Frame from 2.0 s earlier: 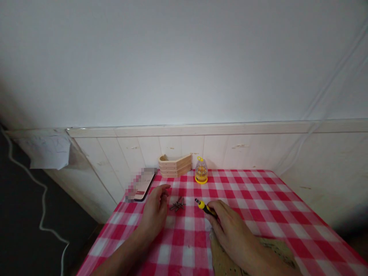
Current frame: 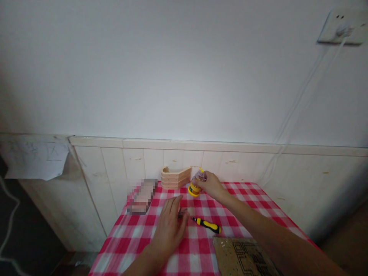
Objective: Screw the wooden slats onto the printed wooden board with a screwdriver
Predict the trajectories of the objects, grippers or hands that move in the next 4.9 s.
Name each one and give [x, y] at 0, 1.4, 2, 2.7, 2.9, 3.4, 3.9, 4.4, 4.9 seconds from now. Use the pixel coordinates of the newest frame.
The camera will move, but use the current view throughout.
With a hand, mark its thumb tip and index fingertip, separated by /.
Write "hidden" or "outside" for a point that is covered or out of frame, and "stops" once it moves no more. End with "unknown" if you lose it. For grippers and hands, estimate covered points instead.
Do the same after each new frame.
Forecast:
yellow screwdriver bit holder: [195, 189] [193, 223] [193, 220] [194, 223] [194, 223] [196, 224] [197, 221] [192, 216] [192, 223]
clear plastic lid with yellow top: [200, 177] [206, 206] [206, 206] [208, 208] [209, 207] [213, 210] [220, 185] [214, 199] [213, 199]
left hand: [185, 211]/[184, 196] [203, 232]/[196, 216] [201, 230]/[195, 212] [206, 235]/[196, 217] [206, 234]/[197, 217] [208, 247]/[206, 224] [206, 241]/[205, 222] [205, 232]/[197, 213] [200, 231]/[194, 216]
right hand: [192, 182]/[197, 180] [197, 206]/[203, 203] [201, 214]/[201, 205] [201, 216]/[198, 196] [200, 214]/[202, 205] [212, 226]/[204, 206] [217, 180]/[218, 175] [209, 202]/[208, 190] [202, 210]/[200, 210]

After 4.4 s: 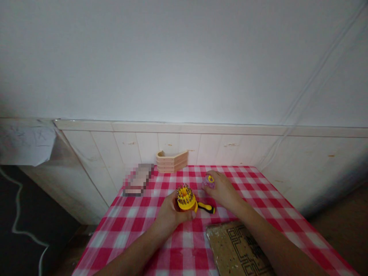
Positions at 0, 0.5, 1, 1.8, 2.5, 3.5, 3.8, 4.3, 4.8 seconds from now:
yellow screwdriver bit holder: [186, 199] [186, 205] [187, 207] [188, 210] stops
small metal screwdriver bit: hidden hidden hidden [203, 176] [198, 182] [190, 195] [189, 194] [189, 195] [191, 185]
left hand: [198, 214]/[192, 196] [195, 212]/[189, 198] [193, 214]/[190, 202] [172, 191]/[177, 188] [178, 198]/[182, 197] [185, 193]/[185, 195] [187, 194]/[186, 194] [188, 195]/[186, 194] [183, 190]/[183, 191]
right hand: [205, 185]/[205, 174] [196, 193]/[194, 193] [193, 199]/[191, 202] [209, 179]/[201, 175] [202, 183]/[195, 180] [197, 198]/[191, 193] [197, 200]/[187, 195] [197, 199]/[187, 194] [204, 191]/[191, 186]

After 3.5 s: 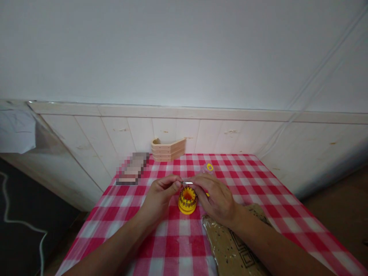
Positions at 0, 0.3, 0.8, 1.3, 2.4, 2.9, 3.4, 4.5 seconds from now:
single dark screw: [181, 182] [181, 182] [183, 184] [179, 179] hidden hidden [174, 179] [175, 182]
small metal screwdriver bit: [188, 183] [186, 183] [186, 184] [189, 173] [198, 171] [191, 177] [191, 182] [189, 186]
left hand: [183, 182]/[182, 184] [184, 182]/[184, 183] [185, 183]/[183, 183] [180, 179]/[180, 180] [181, 184]/[184, 188] [180, 185]/[184, 187] [170, 179]/[174, 179] [171, 180]/[175, 180]
right hand: [195, 187]/[188, 181] [196, 188]/[185, 184] [195, 188]/[184, 182] [203, 179]/[189, 174] [199, 170]/[197, 169] [195, 174]/[195, 175] [193, 183]/[194, 184] [191, 187]/[187, 188]

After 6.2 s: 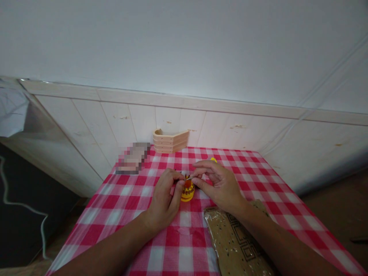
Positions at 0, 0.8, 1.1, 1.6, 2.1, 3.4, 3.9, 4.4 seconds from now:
right hand: [193, 179]/[192, 167] [195, 177]/[192, 171] [196, 178]/[191, 175] stops

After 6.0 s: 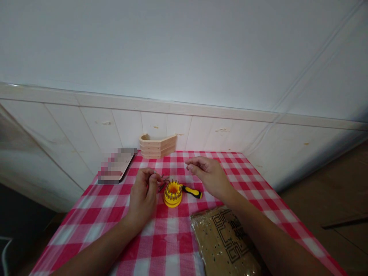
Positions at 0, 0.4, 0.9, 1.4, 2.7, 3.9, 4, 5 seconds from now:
small metal screwdriver bit: [187, 166] [184, 171] [180, 181] [179, 183] hidden hidden hidden hidden
left hand: [155, 173]/[155, 174] [158, 174]/[158, 176] [159, 174]/[159, 177] [159, 175]/[160, 177] stops
right hand: [190, 165]/[185, 165] [185, 173]/[181, 170] [180, 181]/[180, 181] [179, 184]/[177, 184] [184, 189]/[177, 190] [183, 197]/[185, 188] [184, 195]/[187, 192] [183, 187]/[179, 181]

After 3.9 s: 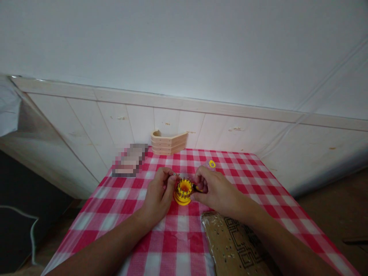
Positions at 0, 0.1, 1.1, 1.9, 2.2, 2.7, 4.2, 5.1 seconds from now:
small metal screwdriver bit: hidden hidden hidden hidden hidden [185, 181] [193, 168] [187, 179]
left hand: [174, 175]/[174, 176] [175, 175]/[174, 176] [173, 174]/[173, 176] [174, 175]/[173, 177] [174, 176]/[173, 178] [176, 179]/[176, 181] [173, 176]/[173, 176] [177, 181]/[181, 182]
right hand: [195, 196]/[197, 187] [196, 194]/[199, 192] [195, 186]/[191, 180] [193, 180]/[186, 181] [192, 178]/[185, 180] [188, 179]/[185, 184] [200, 168]/[190, 169] [192, 178]/[191, 168]

